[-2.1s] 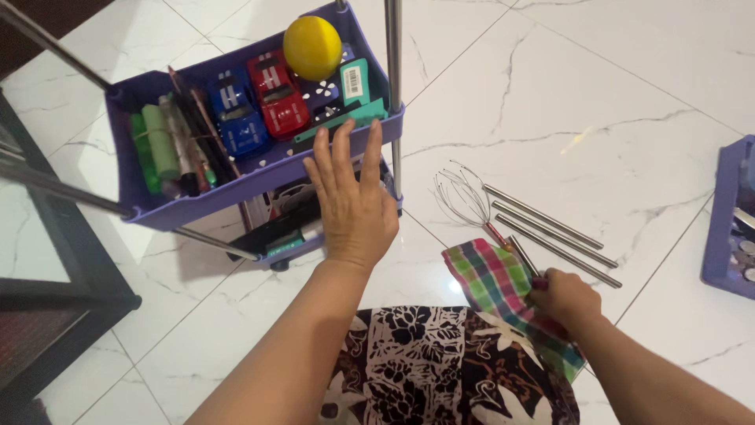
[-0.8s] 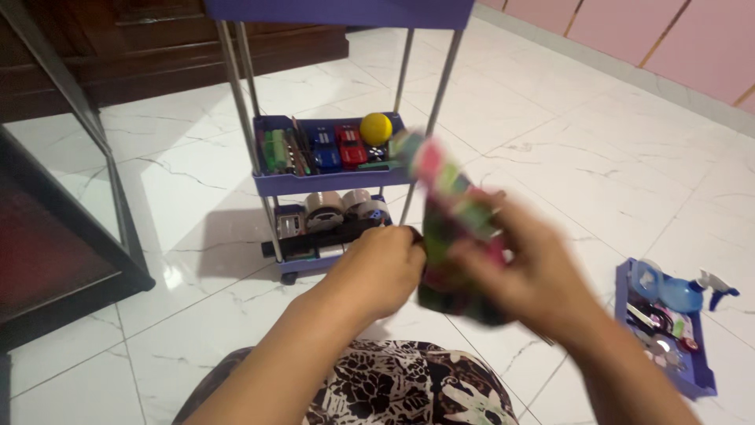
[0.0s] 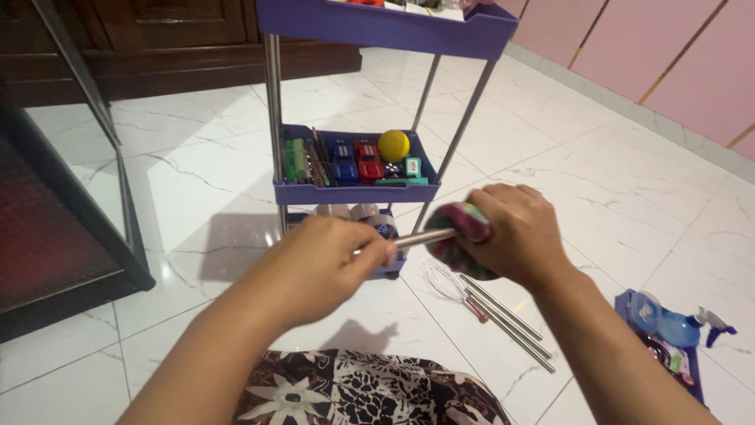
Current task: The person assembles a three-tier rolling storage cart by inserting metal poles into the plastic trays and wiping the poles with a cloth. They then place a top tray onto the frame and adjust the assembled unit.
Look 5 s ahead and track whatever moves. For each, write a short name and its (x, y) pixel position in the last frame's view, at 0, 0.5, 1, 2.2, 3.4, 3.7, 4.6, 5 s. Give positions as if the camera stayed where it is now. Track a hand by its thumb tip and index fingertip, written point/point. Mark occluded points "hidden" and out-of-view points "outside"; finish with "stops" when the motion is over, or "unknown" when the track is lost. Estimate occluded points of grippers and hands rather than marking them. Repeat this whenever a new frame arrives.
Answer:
plaid cloth: (458, 236) (491, 228) (476, 170) (389, 268) (401, 268) (389, 295) (359, 328) (359, 328)
metal pole: (427, 237) (454, 241) (479, 201) (333, 207) (256, 129) (325, 114) outside outside
left hand: (389, 258)/(382, 279) (410, 265)/(402, 285) (443, 229)/(447, 244) (213, 136)/(279, 205) (210, 89)/(270, 118) (329, 97)/(345, 94) (314, 16)/outside (313, 12)/outside
right hand: (453, 222)/(467, 217) (489, 209)/(508, 211) (567, 154)/(517, 159) (370, 263)/(373, 246) (396, 262)/(394, 236) (355, 241)/(363, 190) outside outside

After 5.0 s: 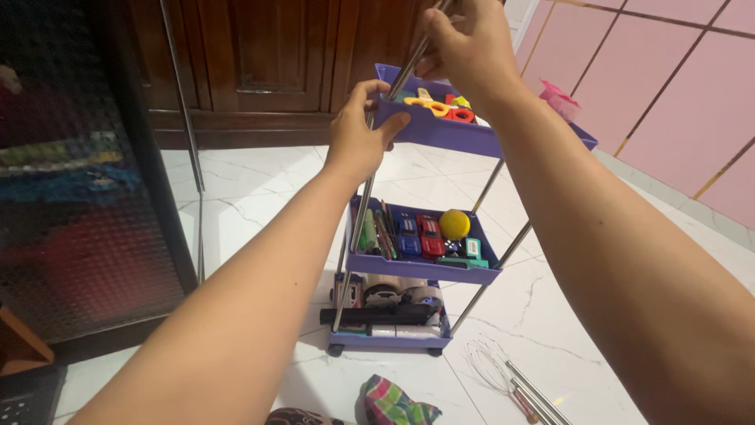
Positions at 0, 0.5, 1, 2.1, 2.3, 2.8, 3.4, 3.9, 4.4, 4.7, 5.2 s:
metal pole: (429, 33) (413, 17) (410, 18) hidden hidden hidden hidden hidden hidden hidden hidden
wire head massager with red handle: (501, 378) (501, 378) (501, 378) (501, 378) (501, 378) (501, 378) (512, 375) (486, 404) (475, 350) (440, 367) (428, 322)
left hand: (409, 120)/(388, 90) (407, 124)/(385, 92) (406, 125)/(384, 91) (469, 316)/(470, 286) (491, 354)/(495, 331) (505, 374)/(509, 366) (498, 378)/(498, 373) (502, 402)/(477, 404) (448, 349)/(416, 326) (402, 347)/(392, 333) (365, 330)/(350, 309)
right hand: (429, 14)/(434, 10) (403, 18)/(417, 25) (389, 72)/(407, 72) (483, 300)/(479, 279) (511, 346)/(505, 330) outside (536, 410)/(538, 411) (527, 418)/(523, 419) (530, 359)/(526, 355) (490, 379)/(480, 375) (471, 355)/(465, 344)

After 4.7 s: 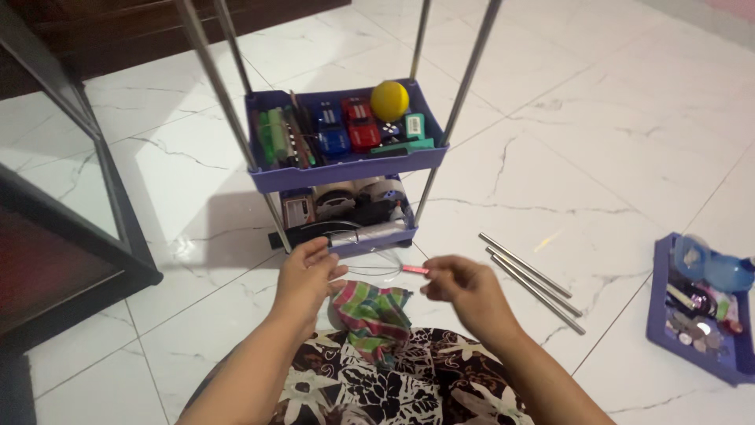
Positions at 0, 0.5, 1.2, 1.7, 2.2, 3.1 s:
wire head massager with red handle: (383, 264) (357, 225) (351, 128) (357, 127) stops
metal pole: (538, 295) (538, 295) (538, 295) hidden hidden (524, 315)
left hand: (334, 256)/(327, 241) (268, 257)/(256, 233) (245, 243)/(244, 224) (329, 195)/(327, 183) (438, 204)/(434, 193) (455, 272)/(451, 266)
right hand: (431, 271)/(423, 266) (401, 255)/(396, 243) (394, 136)/(385, 130) (399, 181)/(389, 158) (468, 235)/(460, 219) (542, 326)/(543, 318)

